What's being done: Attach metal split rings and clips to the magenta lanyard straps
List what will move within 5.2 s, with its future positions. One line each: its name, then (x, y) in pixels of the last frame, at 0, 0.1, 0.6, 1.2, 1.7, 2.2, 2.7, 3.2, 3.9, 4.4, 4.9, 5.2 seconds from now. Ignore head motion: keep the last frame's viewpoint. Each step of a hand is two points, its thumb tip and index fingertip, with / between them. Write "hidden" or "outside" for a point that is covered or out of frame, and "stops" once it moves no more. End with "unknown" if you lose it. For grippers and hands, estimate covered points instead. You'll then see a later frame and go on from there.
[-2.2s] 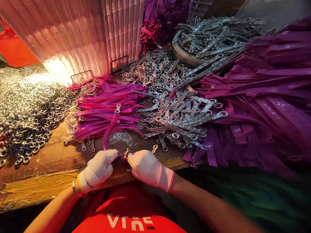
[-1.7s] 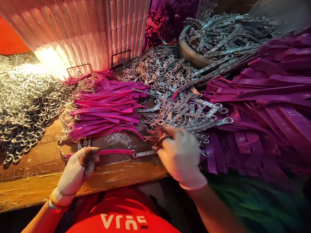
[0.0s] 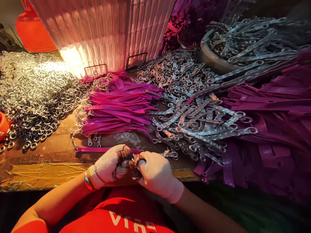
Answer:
magenta strap with clip: hidden hidden hidden (108, 133) (106, 137) (107, 140) (111, 153) (88, 162) stops
silver chain strap: hidden hidden hidden hidden hidden (166, 160) (183, 165) (175, 157) stops
left hand: (134, 152)/(127, 161) (135, 144)/(131, 151) (153, 119)/(150, 119) (136, 148)/(132, 158) (132, 158)/(131, 163) (123, 162)/(126, 167) (76, 153)/(83, 150) (117, 140)/(126, 148) (125, 151)/(122, 159) (126, 146)/(125, 153) (125, 155)/(127, 155) (133, 147)/(129, 155)
right hand: (137, 165)/(137, 165) (140, 158)/(138, 159) (158, 149)/(152, 140) (146, 163)/(140, 162) (143, 163)/(135, 149) (141, 167)/(138, 166) (150, 158)/(147, 158) (167, 136)/(162, 135) (137, 155)/(128, 150) (142, 157)/(132, 142) (142, 159)/(137, 158) (139, 158)/(135, 157)

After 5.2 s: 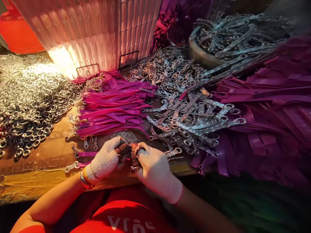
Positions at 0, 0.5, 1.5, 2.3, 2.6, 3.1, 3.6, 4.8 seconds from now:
magenta strap with clip: hidden hidden (104, 136) (109, 154) (115, 154) (115, 154) (115, 154) hidden
silver chain strap: hidden hidden hidden (174, 158) (159, 160) (159, 160) (159, 160) hidden
right hand: (136, 157)/(132, 156) (157, 147)/(150, 145) (138, 158)/(132, 156) (141, 160)/(142, 158) (168, 140)/(167, 139) (176, 131)/(174, 128) (138, 165)/(126, 159) (138, 158)/(126, 148)

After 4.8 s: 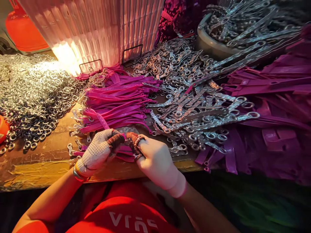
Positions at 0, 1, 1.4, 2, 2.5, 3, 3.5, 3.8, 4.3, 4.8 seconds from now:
magenta strap with clip: (102, 121) (111, 131) (110, 148) (89, 151) (89, 151) (89, 151) hidden hidden hidden hidden
magenta strap with clip: hidden hidden (117, 115) (117, 115) (117, 115) (117, 115) (109, 117) (108, 121) (105, 133) (108, 140)
silver chain strap: hidden hidden (175, 149) (158, 148) (158, 148) (158, 148) hidden hidden hidden hidden
left hand: (124, 133)/(119, 146) (122, 161)/(125, 165) (81, 149)/(87, 144) (129, 140)/(128, 131) (127, 147)/(122, 132) (132, 155)/(130, 138) (138, 126)/(141, 125) (133, 110)/(137, 104) (135, 141)/(133, 150) (129, 165)/(129, 166)
right hand: (138, 151)/(127, 142) (139, 163)/(137, 160) (146, 156)/(150, 156) (199, 132)/(193, 136) (129, 147)/(123, 138) (140, 158)/(129, 150) (153, 146)/(150, 154) (159, 146)/(149, 143) (152, 154)/(141, 147) (145, 162)/(139, 161)

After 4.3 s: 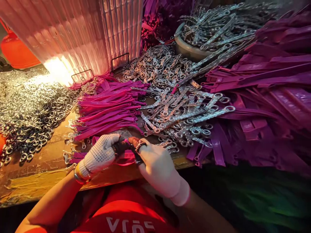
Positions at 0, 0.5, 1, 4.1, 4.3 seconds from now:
magenta strap with clip: (96, 139) (102, 146) (100, 147) hidden hidden
left hand: (125, 145)/(124, 153) (124, 168)/(124, 170) (118, 163)/(118, 168) unknown
right hand: (143, 155)/(132, 149) (138, 164)/(132, 164) (136, 160)/(132, 158) unknown

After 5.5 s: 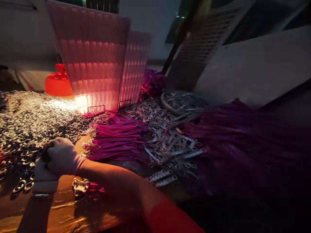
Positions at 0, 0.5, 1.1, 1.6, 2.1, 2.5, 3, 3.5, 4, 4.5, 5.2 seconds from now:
magenta strap with clip: hidden hidden hidden hidden hidden hidden hidden (112, 153) (115, 153) (113, 164) (109, 167)
handful of metal split rings: hidden hidden (58, 154) (77, 157) (102, 168) (113, 171) (127, 176) hidden hidden hidden hidden
right hand: (48, 159)/(54, 151) (103, 134)/(100, 127) (145, 129)/(143, 130) (116, 151)/(106, 148) (108, 159)/(101, 152) (118, 161)/(114, 156) (139, 172)/(134, 171) (157, 184)/(152, 185) (161, 182)/(154, 180) (148, 186)/(143, 185) (146, 186)/(142, 184)

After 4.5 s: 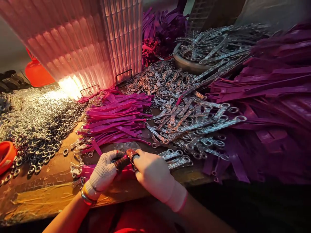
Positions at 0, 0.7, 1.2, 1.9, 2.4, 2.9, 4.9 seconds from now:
magenta strap with clip: (98, 149) (96, 152) (93, 162) (93, 162) (93, 162) (93, 162) hidden
magenta strap with clip: hidden hidden hidden hidden hidden (108, 129) (118, 160)
handful of metal split rings: hidden hidden (90, 169) hidden hidden hidden (97, 163)
left hand: (129, 158)/(127, 164) (122, 165)/(127, 170) (97, 155)/(99, 148) (126, 151)/(127, 147) (120, 149)/(122, 159) (132, 117)/(133, 119) (102, 148)/(106, 154)
right hand: (139, 166)/(135, 166) (139, 166)/(136, 164) (175, 149)/(170, 149) (122, 152)/(117, 145) (130, 157)/(129, 160) (143, 146)/(142, 152) (159, 137)/(157, 136)

